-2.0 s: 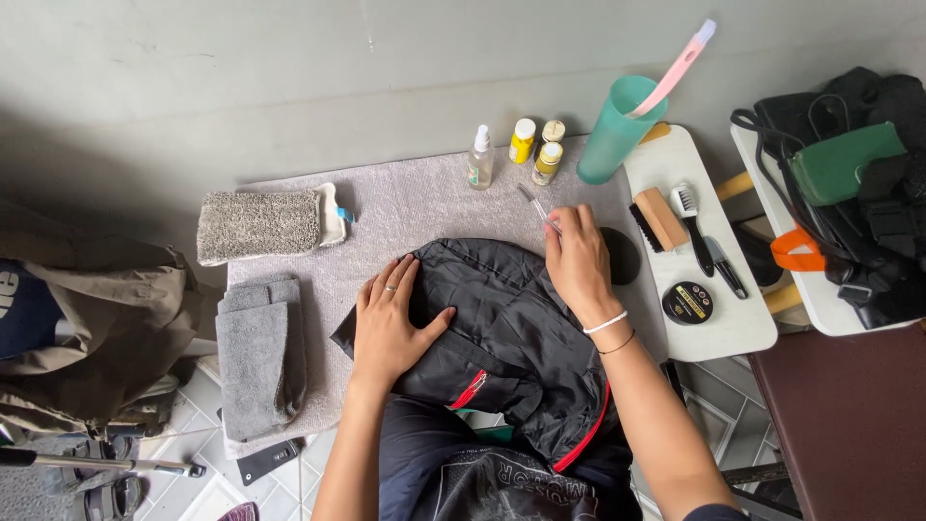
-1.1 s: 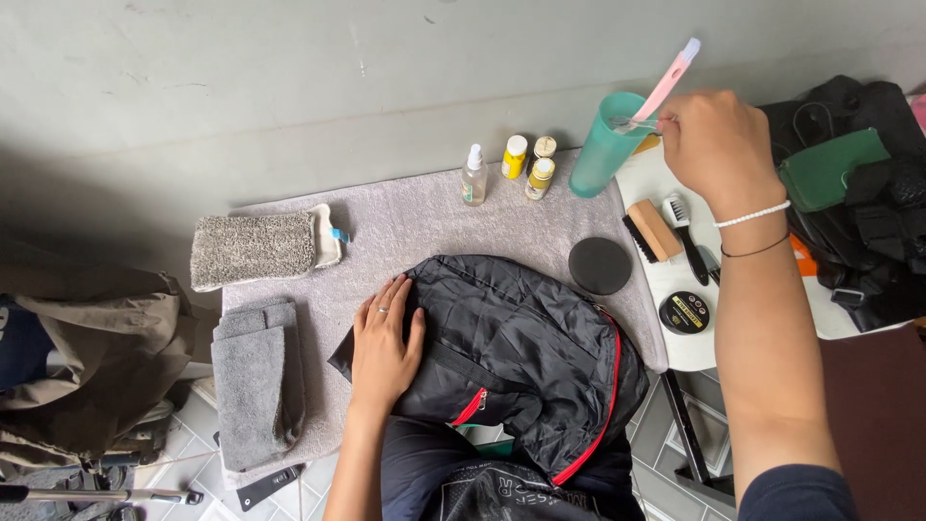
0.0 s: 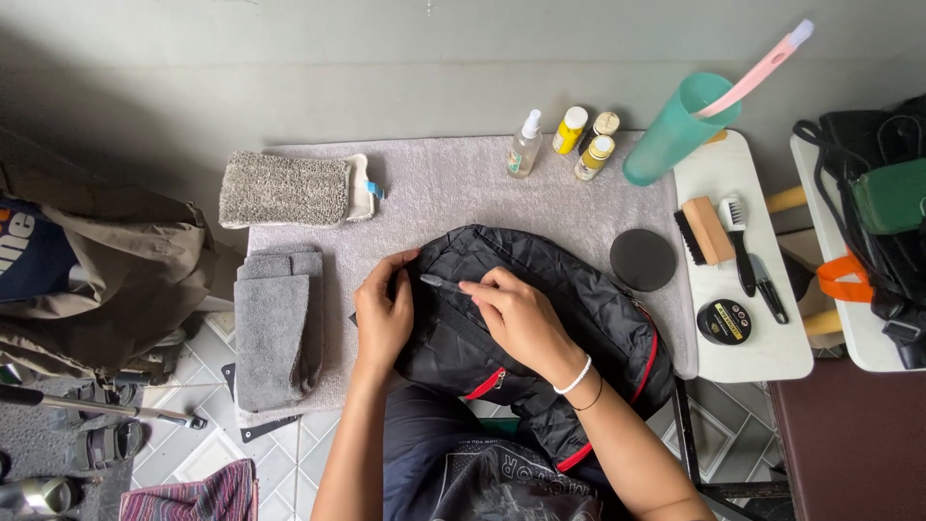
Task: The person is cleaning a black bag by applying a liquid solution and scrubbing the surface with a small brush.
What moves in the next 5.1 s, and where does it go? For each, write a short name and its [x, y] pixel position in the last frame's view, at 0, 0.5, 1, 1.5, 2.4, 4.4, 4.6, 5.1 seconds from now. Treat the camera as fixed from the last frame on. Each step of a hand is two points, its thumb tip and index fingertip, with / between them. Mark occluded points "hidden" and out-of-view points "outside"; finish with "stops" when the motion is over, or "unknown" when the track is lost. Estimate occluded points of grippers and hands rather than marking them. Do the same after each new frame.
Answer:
small clear and pink toothbrush: [454, 287] [462, 279] [466, 284] [472, 285] [474, 304] [481, 301] [490, 296] [490, 311]
right hand: [481, 297]/[459, 288] [486, 293]/[466, 283] [490, 300]/[473, 288] [496, 300]/[477, 288] [497, 314]/[479, 305] [503, 317]/[487, 305] [511, 317]/[494, 302] [514, 323]/[498, 309]

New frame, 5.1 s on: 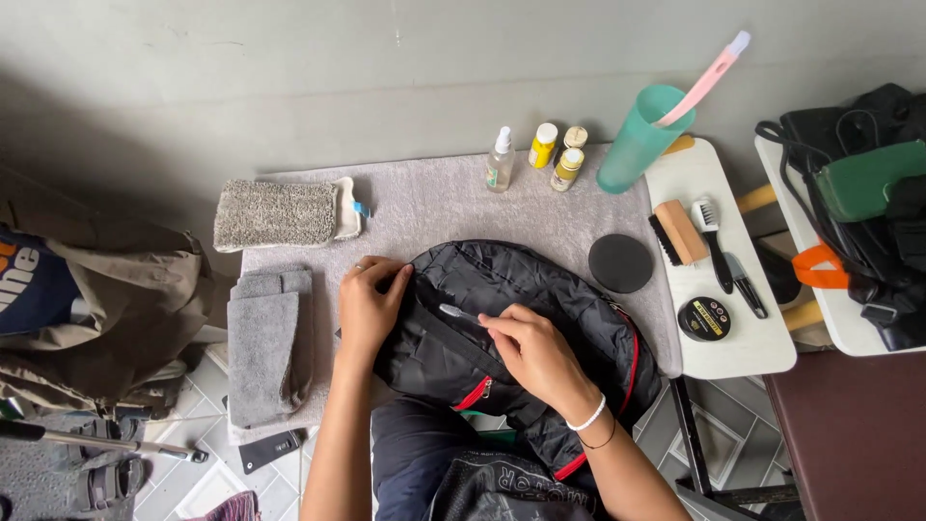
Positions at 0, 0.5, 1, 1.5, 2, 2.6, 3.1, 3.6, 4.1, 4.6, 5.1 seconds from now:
small clear and pink toothbrush: [473, 318] [483, 311] [479, 330] [494, 316] [478, 323] [467, 313] [463, 300] [577, 239] [670, 118] [629, 198] [465, 278]
left hand: [409, 266]/[406, 266] [400, 278]/[415, 275] [404, 278]/[423, 264] [402, 278]/[423, 264] [399, 277]/[421, 262] [397, 276]/[420, 263] [397, 274]/[422, 262] [400, 273]/[421, 264] [404, 277]/[424, 273] [415, 266]/[417, 269] [418, 260]/[415, 263]
right hand: [497, 329]/[481, 317] [501, 330]/[486, 320] [505, 333]/[488, 325] [511, 336]/[496, 328] [502, 331]/[487, 325] [488, 323]/[475, 319] [483, 314]/[469, 310] [584, 251]/[571, 236] [707, 120]/[701, 129] [646, 208]/[626, 204] [484, 293]/[471, 283]

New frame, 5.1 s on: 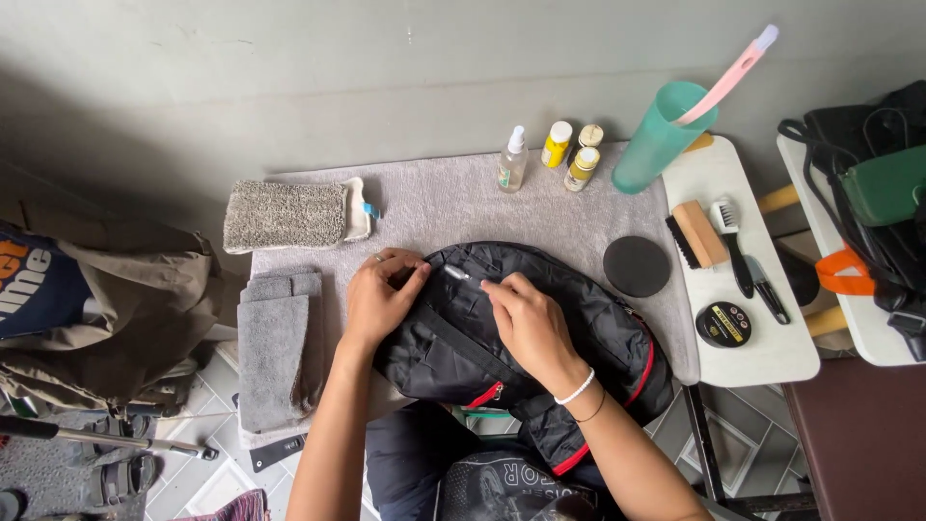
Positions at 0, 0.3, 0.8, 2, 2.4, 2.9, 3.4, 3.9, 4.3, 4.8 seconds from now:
small clear and pink toothbrush: [475, 282] [462, 288] [461, 282] [487, 274] [482, 286] [481, 293] [489, 278] [699, 114] [707, 120] [499, 285]
left hand: [428, 263]/[424, 267] [421, 269]/[424, 263] [415, 269]/[424, 264] [421, 270]/[435, 262] [433, 271]/[433, 264] [460, 242]/[457, 243] stops
right hand: [494, 297]/[482, 287] [489, 296]/[476, 289] [488, 292]/[475, 280] [506, 293]/[493, 284] [502, 300]/[489, 294] [505, 304]/[491, 296] [517, 289]/[501, 278] [744, 118]/[734, 143] [743, 126]/[716, 137] [518, 299]/[507, 290]

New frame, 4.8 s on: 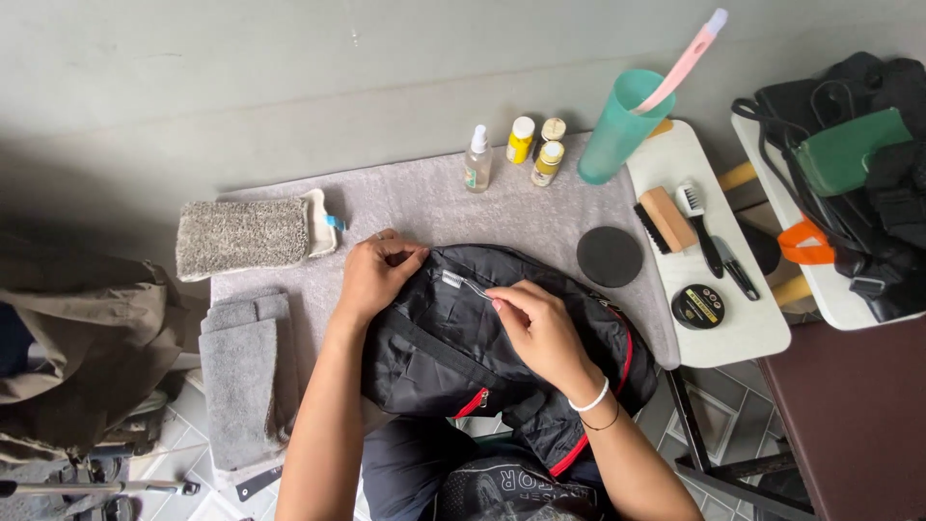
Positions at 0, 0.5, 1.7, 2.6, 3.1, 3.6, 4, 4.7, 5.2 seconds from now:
small clear and pink toothbrush: [477, 289] [474, 287] [469, 314] [474, 315] [480, 282] [478, 280] [478, 276] [469, 269] [457, 271]
right hand: [498, 302]/[485, 293] [491, 308]/[478, 302] [496, 319]/[484, 316] [501, 320]/[485, 314] [501, 303]/[485, 294] [498, 296]/[483, 290] [497, 293]/[484, 286] [488, 285]/[477, 276] [478, 285]/[465, 276]

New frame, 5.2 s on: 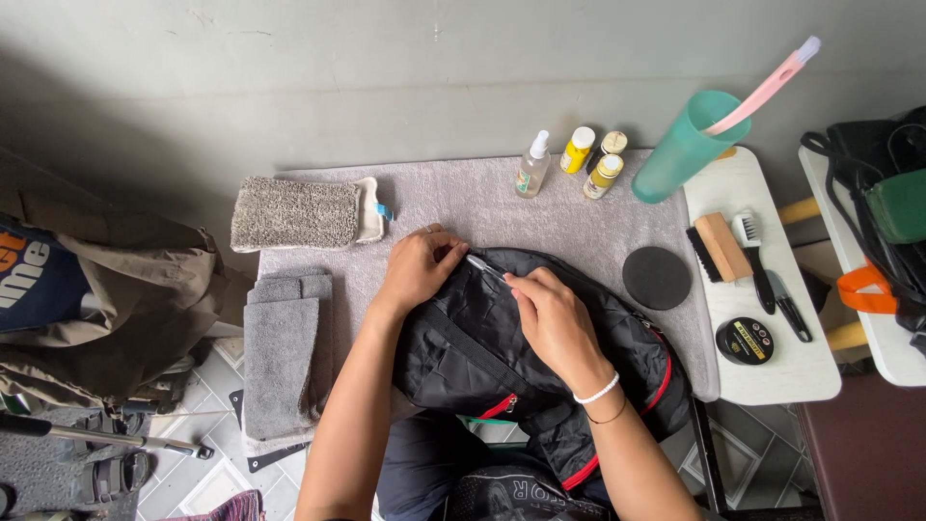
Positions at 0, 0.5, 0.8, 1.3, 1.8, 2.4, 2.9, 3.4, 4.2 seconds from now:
right hand: [518, 290]/[505, 280] [513, 291]/[504, 284] [516, 290]/[506, 281] [511, 296]/[500, 289] [515, 297]/[504, 289] [517, 298]/[506, 286] [514, 308]/[502, 299] stops

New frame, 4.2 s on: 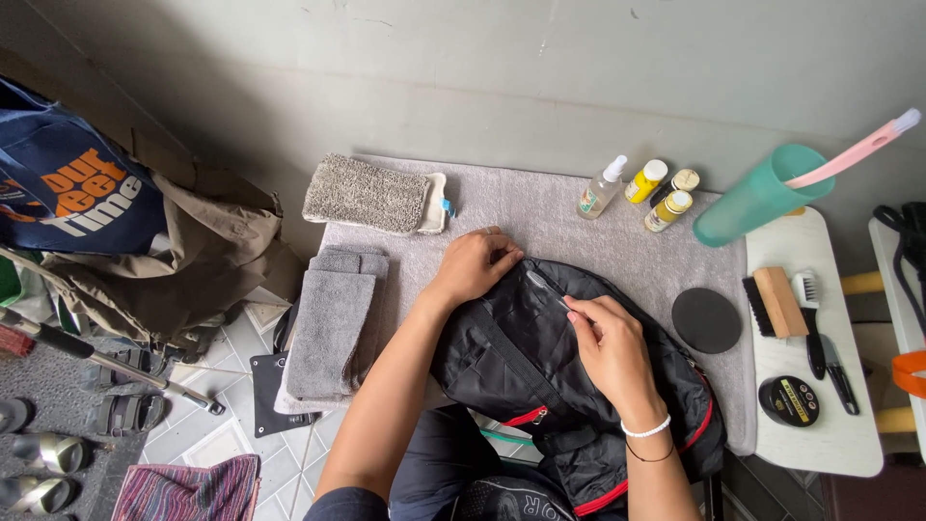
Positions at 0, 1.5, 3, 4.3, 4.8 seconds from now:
right hand: [566, 319]/[557, 309] [586, 327]/[575, 316] [578, 319]/[566, 307] [567, 302]/[556, 294] [575, 322]/[563, 312]

